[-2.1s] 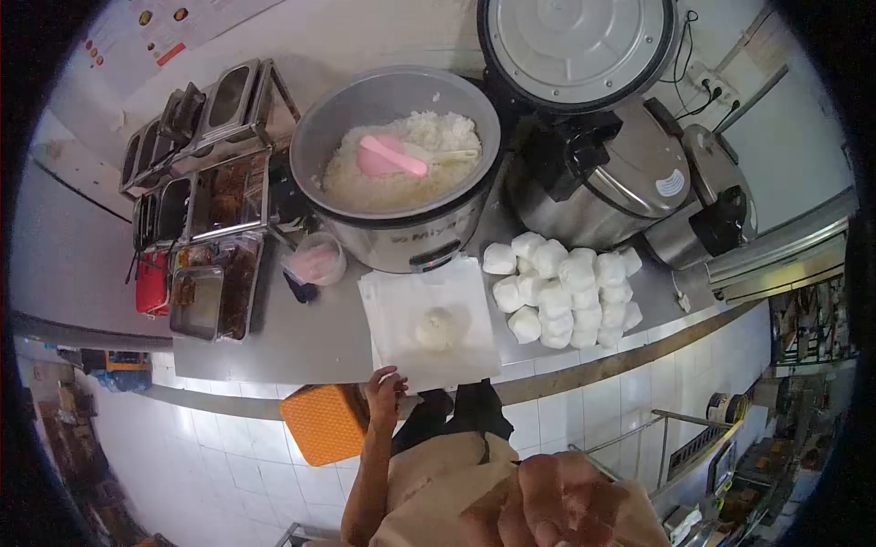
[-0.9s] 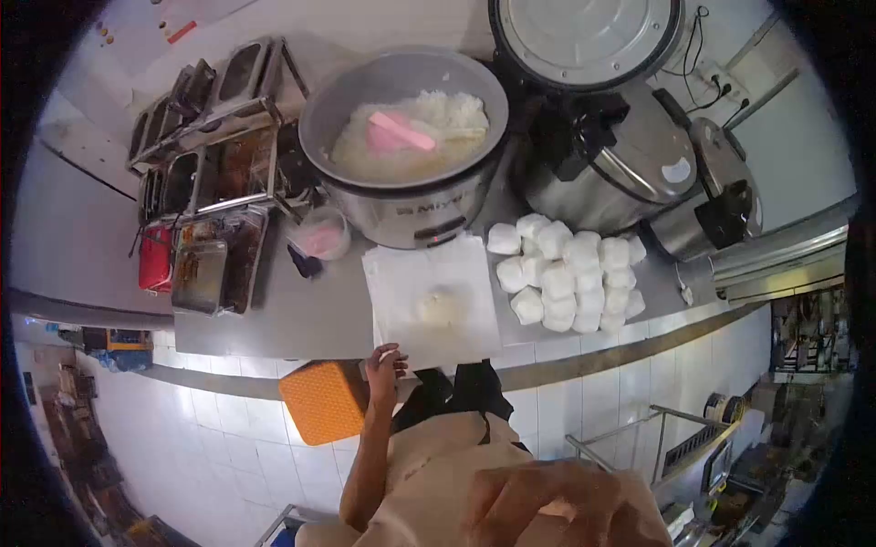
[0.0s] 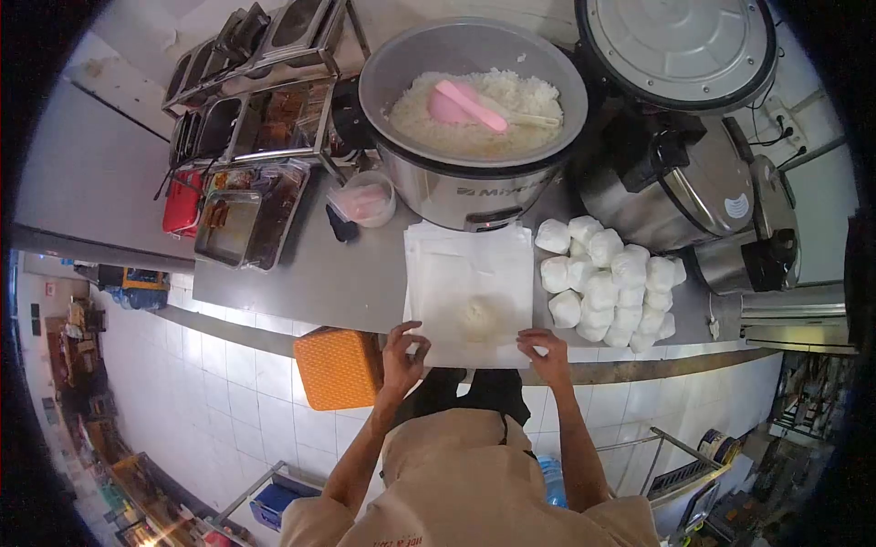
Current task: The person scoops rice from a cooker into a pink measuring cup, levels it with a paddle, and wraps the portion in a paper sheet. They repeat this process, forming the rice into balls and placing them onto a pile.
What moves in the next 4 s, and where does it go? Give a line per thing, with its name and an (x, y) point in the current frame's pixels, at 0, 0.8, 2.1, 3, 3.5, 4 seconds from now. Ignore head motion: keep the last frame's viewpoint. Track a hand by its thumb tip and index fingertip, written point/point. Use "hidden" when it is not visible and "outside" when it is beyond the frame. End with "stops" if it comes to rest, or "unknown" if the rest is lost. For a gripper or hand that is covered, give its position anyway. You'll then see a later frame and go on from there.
left hand: (429, 347)/(426, 342) (485, 357)/(487, 323) (482, 363)/(485, 326) (473, 363)/(475, 336) (469, 326)/(467, 314) (451, 312)/(458, 301)
right hand: (522, 346)/(520, 338) (531, 310)/(526, 307) (485, 281)/(490, 271) (484, 342)/(479, 328) (489, 339)/(485, 330) (509, 317)/(505, 303)

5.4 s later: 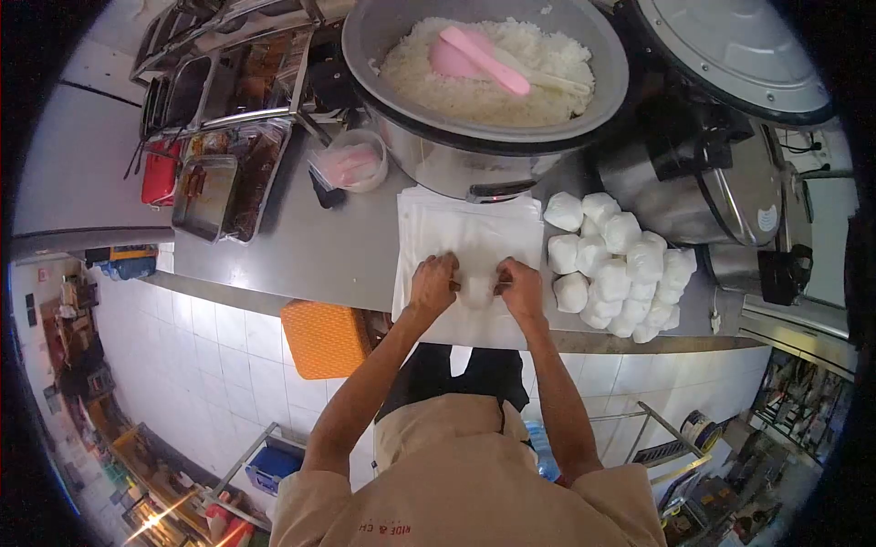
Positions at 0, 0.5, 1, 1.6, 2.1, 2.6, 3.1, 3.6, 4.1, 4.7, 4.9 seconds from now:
pink measuring cup: (465, 55) (465, 55) (465, 55) (465, 55) (465, 55) (465, 55) (460, 50) (363, 128) (339, 180) (347, 110) (349, 119)
white rice paddle: (541, 77) (541, 77) (541, 77) (541, 77) (541, 77) (541, 77) (541, 77) (541, 77) (499, 46) (444, 15) (435, 24)
white paper sheet: (476, 287) (482, 318) (487, 309) (531, 333) (705, 305) (699, 268) hidden hidden hidden hidden hidden
molded rice portion: (476, 287) (482, 319) (488, 310) (532, 333) (705, 305) (699, 268) hidden hidden hidden hidden hidden
left hand: (452, 285)/(456, 273) (470, 325)/(470, 304) (468, 320)/(460, 304) (529, 317)/(539, 308) (525, 309)/(521, 289) (495, 297)/(485, 262) (507, 262)/(505, 237) (361, 182)/(377, 157) (329, 227)/(338, 236) (382, 95)/(370, 114) (390, 100)/(378, 120)
right hand: (503, 285)/(499, 273) (499, 310)/(499, 290) (489, 313)/(504, 281) (547, 348)/(566, 310) (705, 294)/(716, 303) (699, 297)/(698, 294) (481, 66)/(495, 47) (543, 48)/(544, 37) (543, 58)/(539, 45) (468, 10)/(459, 8) (465, 23)/(462, 22)

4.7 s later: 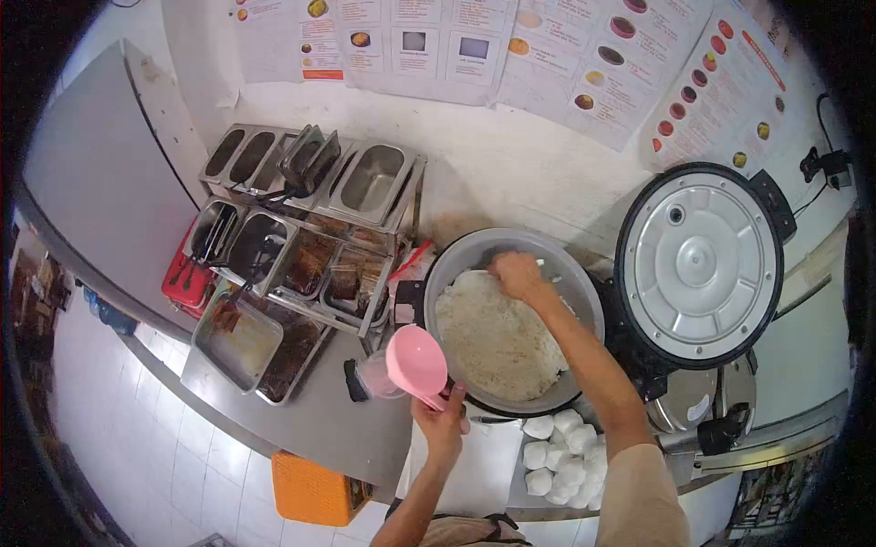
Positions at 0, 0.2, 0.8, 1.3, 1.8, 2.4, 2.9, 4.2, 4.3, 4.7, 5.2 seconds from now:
pink measuring cup: (418, 364) (415, 369) (417, 365) (413, 363) (408, 363) (409, 367) (393, 366) (505, 338) (506, 361) (514, 329) (510, 330)
white rice paddle: (485, 276) (476, 285) (524, 308) (497, 334) (483, 336) (466, 338) (480, 343) (552, 336) (519, 346) (550, 314) (544, 320)
molded rice portion: hidden hidden hidden hidden hidden hidden (467, 344) (526, 322) (532, 328) (532, 325) (535, 319)
left hand: (460, 383)/(448, 390) (461, 382)/(449, 391) (463, 383)/(448, 391) (462, 384)/(447, 391) (464, 385)/(445, 385) (461, 382)/(446, 388) (423, 399)/(420, 393) (536, 370)/(532, 376) (543, 373)/(540, 380) (546, 372)/(542, 378) (540, 377)/(534, 379)
right hand: (504, 279)/(497, 274) (499, 292)/(497, 289) (540, 318)/(538, 309) (509, 348)/(506, 339) (484, 369)/(476, 356) (486, 341)/(478, 340) (503, 344)/(511, 349) (618, 393)/(606, 361) (585, 409)/(567, 379) (594, 382)/(591, 345) (586, 376)/(583, 347)

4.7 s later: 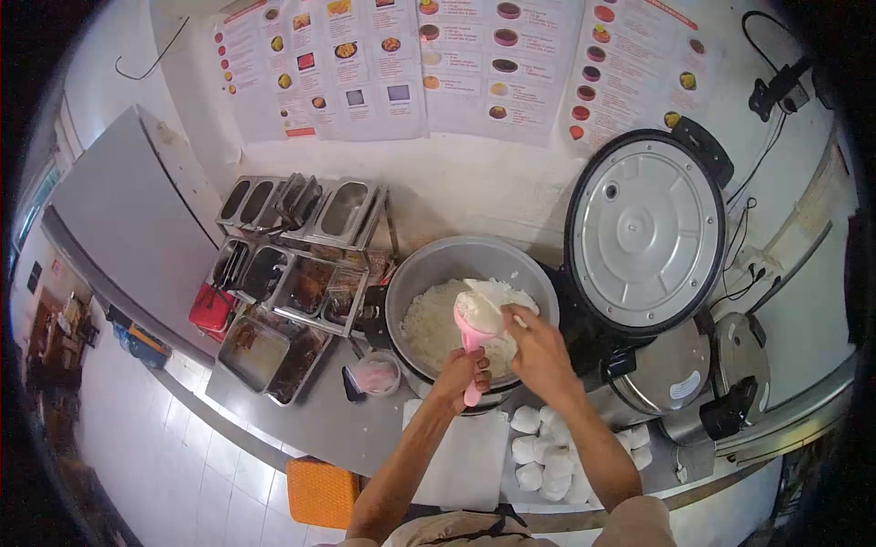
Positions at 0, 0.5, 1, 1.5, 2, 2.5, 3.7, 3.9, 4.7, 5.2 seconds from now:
pink measuring cup: (476, 323) (472, 323) (488, 324) (496, 458) (456, 464) (491, 400) (452, 339) stops
white rice paddle: (487, 298) (485, 305) (493, 320) (500, 332) stops
molded rice portion: (476, 310) (476, 305) (480, 317) (497, 454) (474, 458) (457, 460) (457, 460) (457, 460) (458, 472) (450, 464)
left hand: (484, 347)/(480, 353) (476, 351)/(471, 353) (462, 364)/(468, 363) (462, 477)/(470, 493) (411, 494)/(402, 494) (407, 492)/(400, 484) (440, 507)/(434, 478) (451, 496)/(449, 486) (407, 499)/(412, 494) (415, 462)/(411, 460)
right hand: (520, 349)/(506, 313) (510, 344)/(499, 316) (514, 336)/(512, 321) (499, 453)/(488, 445) (449, 470)/(462, 460) (467, 432)/(495, 414) (478, 478)/(481, 476) (477, 478)/(481, 475) (494, 503)/(485, 496) (490, 471)/(491, 477)

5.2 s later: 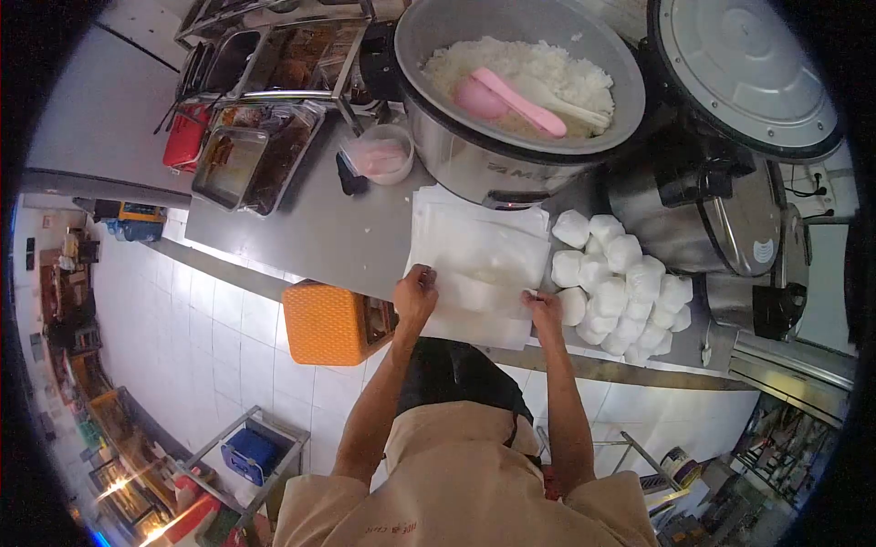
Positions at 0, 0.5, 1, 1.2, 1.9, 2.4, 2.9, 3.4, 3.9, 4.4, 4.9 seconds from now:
white paper sheet: (476, 280) (479, 277) (479, 275) (482, 276) (471, 292) (481, 295) (490, 291) (486, 292) (486, 287) (487, 298) (492, 318)
molded rice portion: (479, 278) (479, 278) (479, 278) (479, 278) hidden hidden (493, 289) (487, 289) (487, 283) (490, 295) (500, 320)
left hand: (431, 275)/(426, 272) (487, 337)/(493, 300) (484, 340)/(492, 301) (482, 343)/(492, 303) (436, 316)/(428, 299) (453, 288)/(445, 267) (462, 283)/(471, 263) (450, 306)/(461, 287) (458, 283)/(464, 280) (471, 297)/(476, 278) (482, 327)/(484, 303)
right hand: (524, 293)/(523, 302) (542, 272)/(538, 268) (508, 253)/(512, 245) (498, 249)/(502, 232) (489, 325)/(485, 313) (493, 323)/(489, 311) (521, 292)/(521, 278) (519, 312)/(509, 293) (518, 292)/(511, 286) (507, 301)/(509, 284) (512, 308)/(514, 292)

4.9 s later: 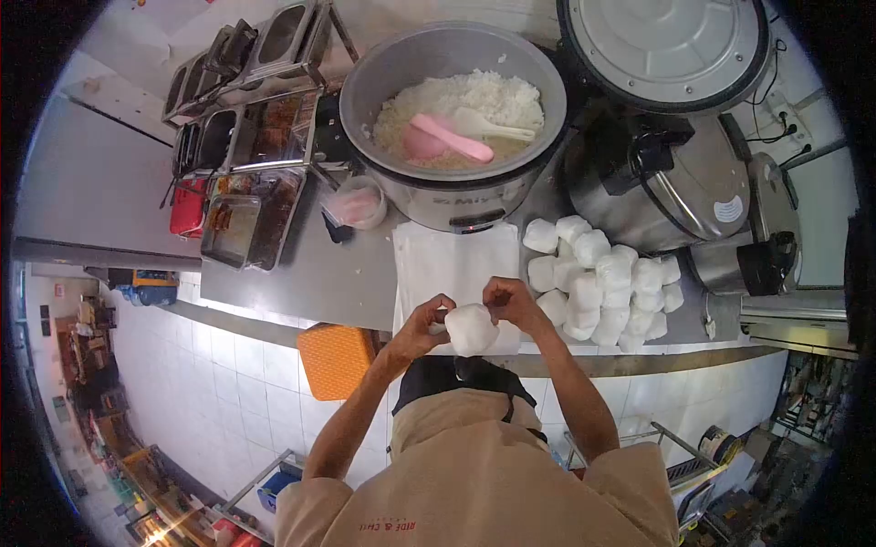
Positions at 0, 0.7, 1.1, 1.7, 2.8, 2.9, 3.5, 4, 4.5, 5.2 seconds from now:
pink measuring cup: (433, 138) (433, 138) (433, 138) (433, 138) (415, 133) (382, 119) (350, 190) (379, 169) stops
white rice paddle: (489, 127) (489, 127) (489, 127) (489, 127) (489, 127) (489, 127) (462, 100) (484, 92) (471, 129) (445, 157)
white paper sheet: (469, 330) (509, 335) (536, 337) (634, 324) hidden hidden hidden hidden hidden hidden
molded rice portion: (469, 330) (509, 335) (534, 336) (633, 324) hidden hidden hidden hidden hidden hidden
left hand: (458, 339)/(455, 317) (491, 338)/(490, 324) (519, 331)/(528, 321) (556, 329)/(557, 321) (412, 141)/(431, 133) (394, 126)/(409, 120) (337, 195)/(340, 206) (378, 163)/(373, 172) (384, 167)/(376, 163) (376, 161)/(379, 173)
right hand: (485, 318)/(484, 304) (513, 321)/(521, 299) (530, 336)/(558, 318) (620, 327)/(650, 308) (432, 141)/(427, 122) (394, 133)/(383, 115) (496, 103)/(496, 96) (503, 101)/(497, 95) (485, 136)/(476, 126) (460, 157)/(458, 159)

